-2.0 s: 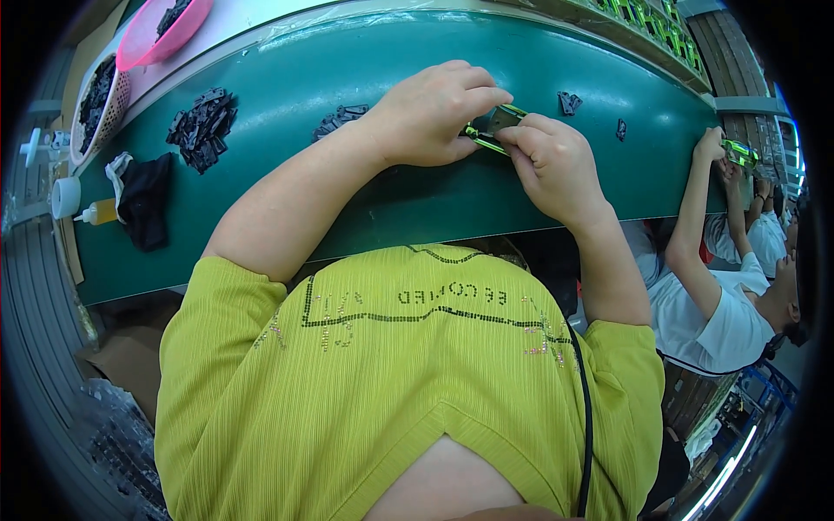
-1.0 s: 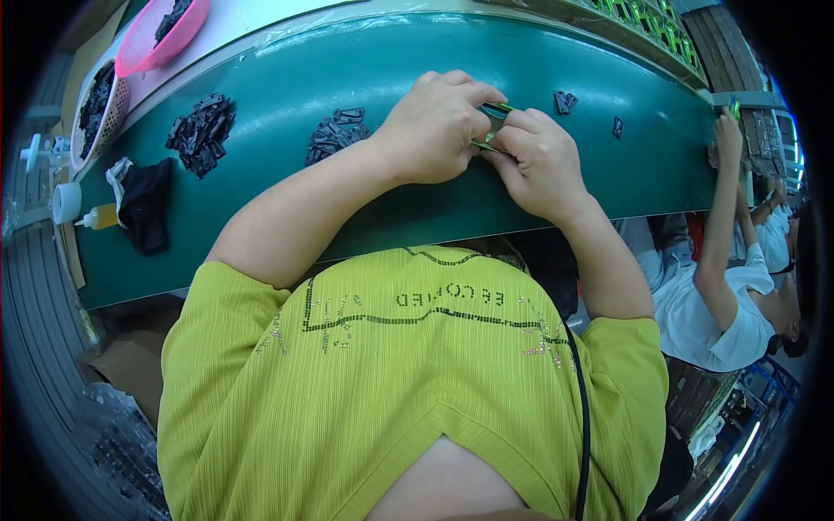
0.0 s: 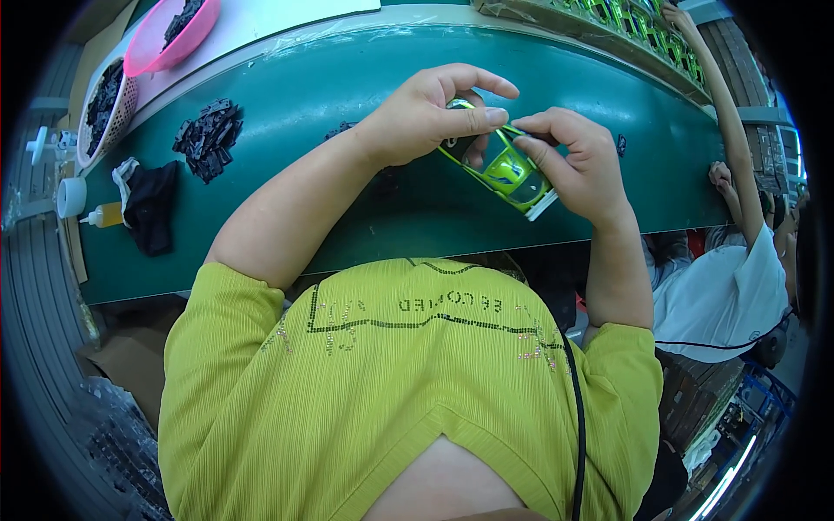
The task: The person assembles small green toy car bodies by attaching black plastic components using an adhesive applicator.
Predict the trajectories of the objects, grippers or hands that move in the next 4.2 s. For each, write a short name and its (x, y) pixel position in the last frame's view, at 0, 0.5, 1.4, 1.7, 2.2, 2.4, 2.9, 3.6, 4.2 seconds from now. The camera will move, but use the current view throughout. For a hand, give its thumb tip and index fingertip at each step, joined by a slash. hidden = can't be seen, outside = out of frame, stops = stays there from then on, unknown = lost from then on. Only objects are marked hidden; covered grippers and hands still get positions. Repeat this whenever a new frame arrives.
green toy car body: (500, 162) (502, 169) (505, 173) (503, 137) (485, 90) (477, 87) (464, 61) (449, 41) (459, 48)
left hand: (502, 117)/(515, 99) (486, 95)/(508, 102) (497, 112)/(508, 116) (475, 79)/(494, 84) (459, 55)/(457, 52) (457, 49)/(450, 41) (440, 44)/(433, 33) (424, 21)/(400, 56) (429, 16)/(422, 45)
right hand: (522, 147)/(521, 131) (517, 132)/(514, 117) (507, 130)/(506, 119) (527, 92)/(518, 86) (489, 137)/(493, 110) (473, 137)/(480, 112) (476, 96)/(478, 90) (461, 80)/(464, 65) (465, 94)/(475, 85)

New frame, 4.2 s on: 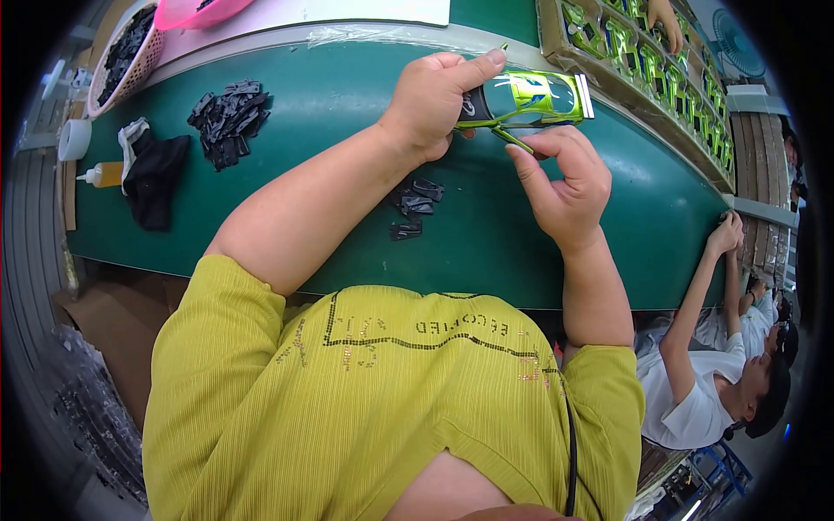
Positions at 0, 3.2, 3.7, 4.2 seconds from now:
green toy car body: (524, 100) (524, 122) (516, 117) (518, 130)
left hand: (504, 56)/(485, 83) (480, 54)/(478, 96) (477, 51)/(475, 93) (492, 49)/(481, 93)

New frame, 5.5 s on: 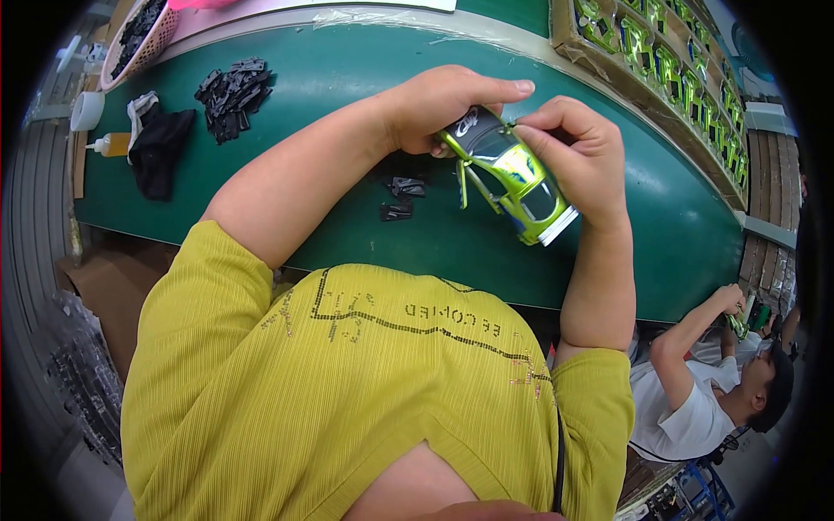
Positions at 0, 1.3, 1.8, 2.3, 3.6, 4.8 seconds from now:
green toy car body: (509, 173) (500, 118) (551, 87) (682, 49) hidden hidden
left hand: (523, 87)/(493, 126) (509, 58)/(489, 95) (489, 59)/(481, 36) (504, 94)/(499, 92) (542, 86)/(527, 77) (151, 51)/(130, 45)
right hand: (521, 136)/(524, 130) (508, 149)/(524, 91) (603, 99)/(603, 84) (685, 55)/(695, 49) (664, 41)/(669, 40) (459, 77)/(461, 64)

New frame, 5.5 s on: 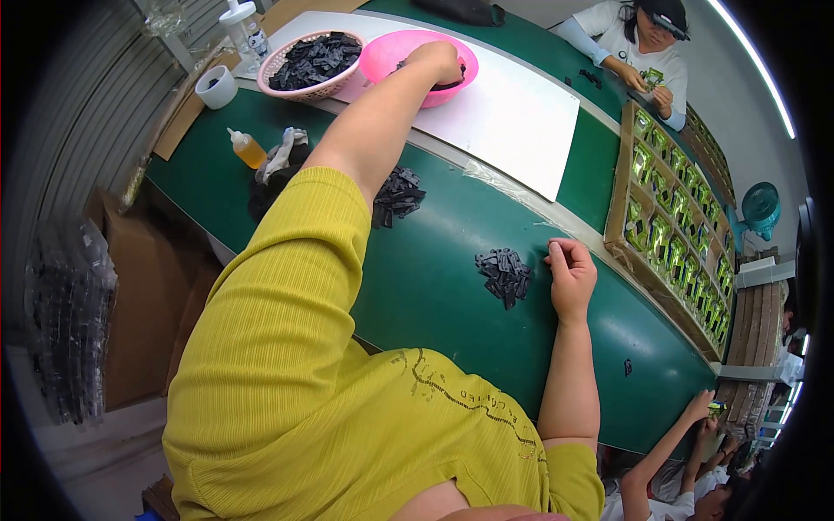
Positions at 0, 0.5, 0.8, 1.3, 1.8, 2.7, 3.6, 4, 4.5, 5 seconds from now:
handful of black plastic parts: hidden (428, 46) (426, 45) (423, 46) (421, 46) (511, 219) hidden hidden hidden hidden
left hand: (454, 76)/(445, 68) (425, 37)/(426, 35) (425, 38)/(422, 37) (431, 95)/(433, 71) (417, 62)/(425, 47) (505, 232)/(523, 220) (493, 305)/(521, 230) (531, 304)/(538, 233) (346, 60)/(308, 47) (327, 78)/(311, 57)
right hand: (555, 245)/(552, 242) (551, 244)/(550, 243) (550, 243)/(549, 243) (545, 247)/(545, 246) (548, 242)/(548, 242) (551, 234)/(548, 233) (533, 248)/(531, 228) (562, 252)/(556, 238) (569, 240)/(570, 230) (599, 243)/(606, 231)

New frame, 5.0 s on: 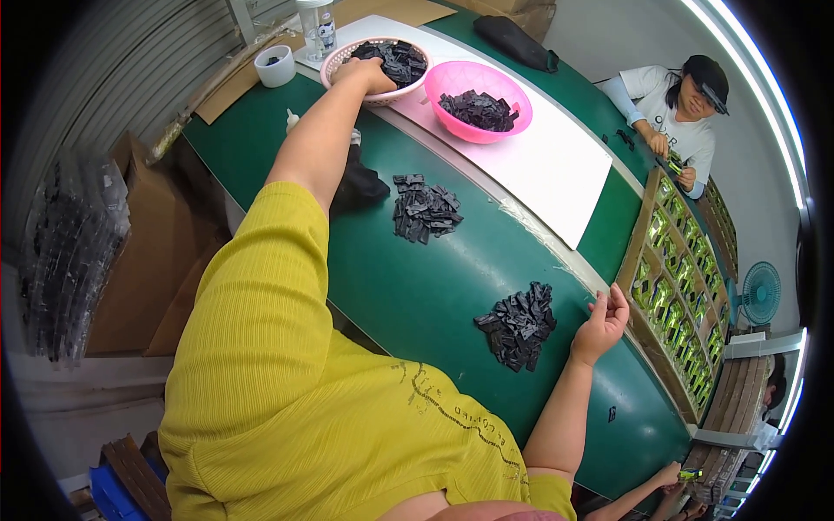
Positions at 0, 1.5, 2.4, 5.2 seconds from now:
amber glue squeeze bottle: (292, 122) hidden hidden (517, 192)
left hand: (385, 86)/(374, 62) (370, 63)/(373, 47) (391, 48)/(390, 41) (501, 205)/(511, 169)
right hand: (606, 295)/(614, 286) (595, 291)/(603, 283) (594, 287)/(602, 279) (599, 293)/(618, 268)

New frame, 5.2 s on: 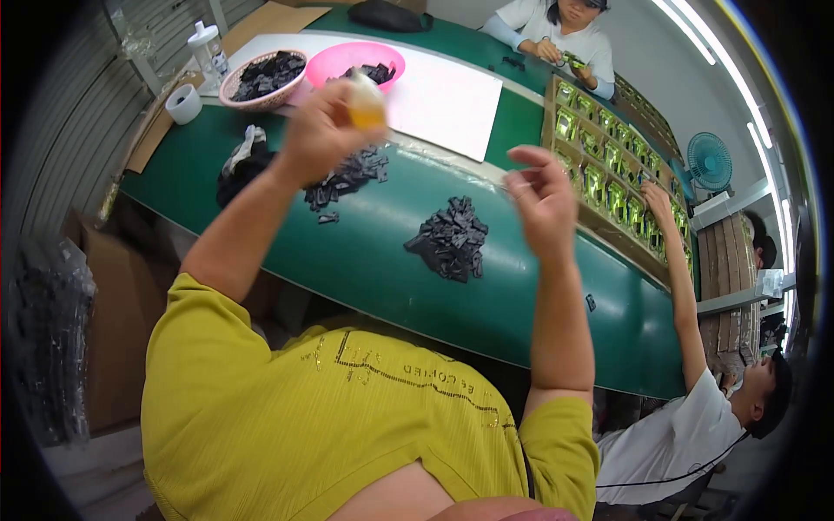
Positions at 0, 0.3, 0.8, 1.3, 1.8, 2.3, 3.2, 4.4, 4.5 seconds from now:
amber glue squeeze bottle: (366, 104) (495, 218) (540, 210) (543, 216) (539, 214) (540, 218) (531, 203) (527, 234) (527, 233)
small black plastic part: hidden hidden hidden hidden hidden hidden (475, 220) (467, 234) (467, 235)
left hand: (381, 135)/(378, 103) (493, 240)/(496, 205) (463, 199)/(454, 186) (469, 259)/(476, 208) (464, 259)/(475, 214) (465, 254)/(474, 215) (470, 228)/(468, 212) (466, 237)/(468, 231) (466, 239)/(468, 233)
right hand: (506, 180)/(518, 153) (484, 230)/(505, 197) (526, 212)/(536, 205) (528, 215)/(539, 207) (525, 215)/(534, 208) (525, 219)/(534, 213) (517, 204)/(525, 199) (524, 229)/(531, 216) (521, 229)/(530, 216)

